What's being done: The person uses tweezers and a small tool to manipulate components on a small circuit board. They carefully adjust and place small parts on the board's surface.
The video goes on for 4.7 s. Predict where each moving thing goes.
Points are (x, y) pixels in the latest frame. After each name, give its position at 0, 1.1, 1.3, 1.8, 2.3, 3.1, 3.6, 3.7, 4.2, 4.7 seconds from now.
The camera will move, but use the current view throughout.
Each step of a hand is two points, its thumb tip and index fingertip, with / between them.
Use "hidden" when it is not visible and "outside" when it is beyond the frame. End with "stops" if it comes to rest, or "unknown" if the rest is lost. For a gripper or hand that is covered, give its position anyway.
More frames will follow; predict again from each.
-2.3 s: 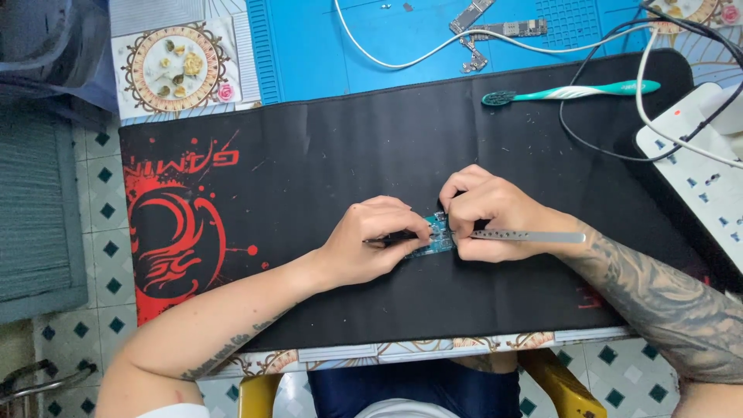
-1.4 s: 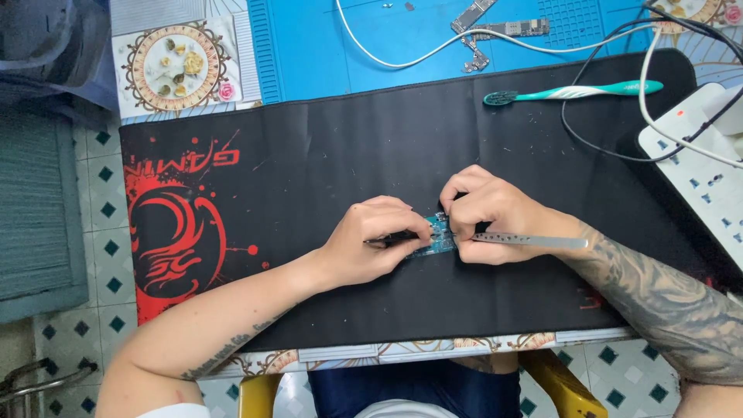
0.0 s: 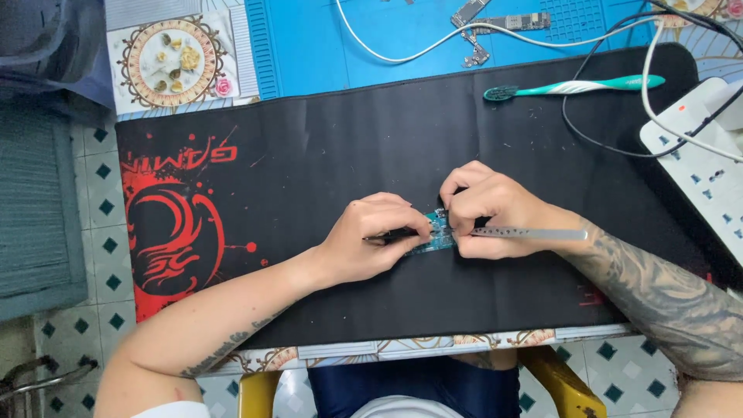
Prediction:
silver perforated tweezers: (519, 233) (518, 236) (518, 236) (520, 208) (510, 187) (521, 216) (519, 222) (516, 225) (496, 202) (495, 193)
right hand: (456, 237)/(471, 247) (454, 236)/(470, 247) (454, 236)/(469, 247) (454, 208)/(463, 210) (447, 166)/(462, 184) (458, 233)/(471, 238) (457, 233)/(469, 240) (457, 230)/(467, 238) (451, 192)/(455, 186) (449, 188)/(460, 192)

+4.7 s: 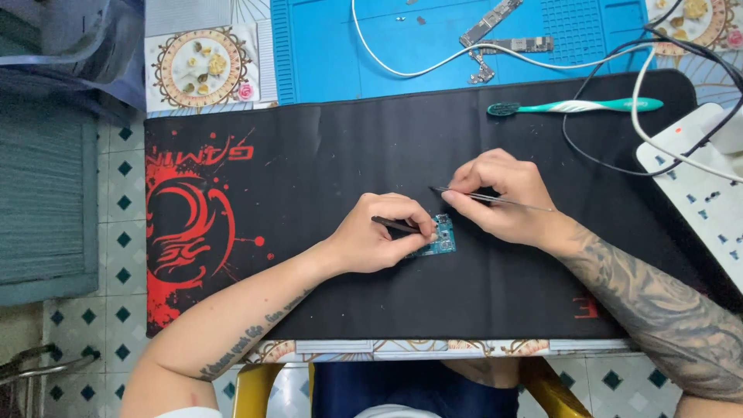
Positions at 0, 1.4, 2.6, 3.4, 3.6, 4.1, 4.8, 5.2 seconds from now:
silver perforated tweezers: (492, 199) (514, 210) stops
right hand: (449, 191)/(460, 196) (459, 227)/(477, 232) stops

